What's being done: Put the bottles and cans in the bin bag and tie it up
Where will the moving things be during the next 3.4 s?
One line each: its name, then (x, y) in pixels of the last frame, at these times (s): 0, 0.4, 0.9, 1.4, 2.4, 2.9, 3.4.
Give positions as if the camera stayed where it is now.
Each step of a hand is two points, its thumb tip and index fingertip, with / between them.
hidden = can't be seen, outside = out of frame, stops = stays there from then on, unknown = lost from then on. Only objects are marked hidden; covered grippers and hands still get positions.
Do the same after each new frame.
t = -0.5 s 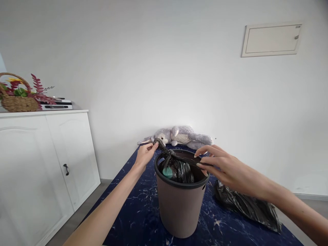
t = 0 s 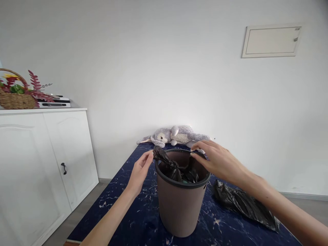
filled black bin bag: (179, 174) (178, 175) (182, 160) (199, 161) (219, 162) stops
left hand: (154, 153)/(158, 151) (149, 180)/(148, 185) (147, 182)/(148, 189) (147, 182)/(148, 188) (152, 184)/(151, 190) unknown
right hand: (193, 153)/(191, 151) (178, 171)/(178, 171) (183, 135)/(182, 137) unknown

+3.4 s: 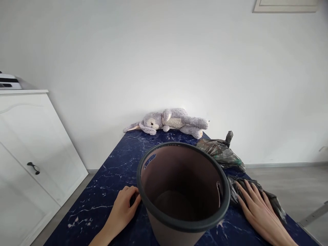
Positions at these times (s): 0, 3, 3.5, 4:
right hand: (239, 197)/(236, 181) (224, 197)/(220, 180) (227, 197)/(222, 180) (242, 197)/(238, 178)

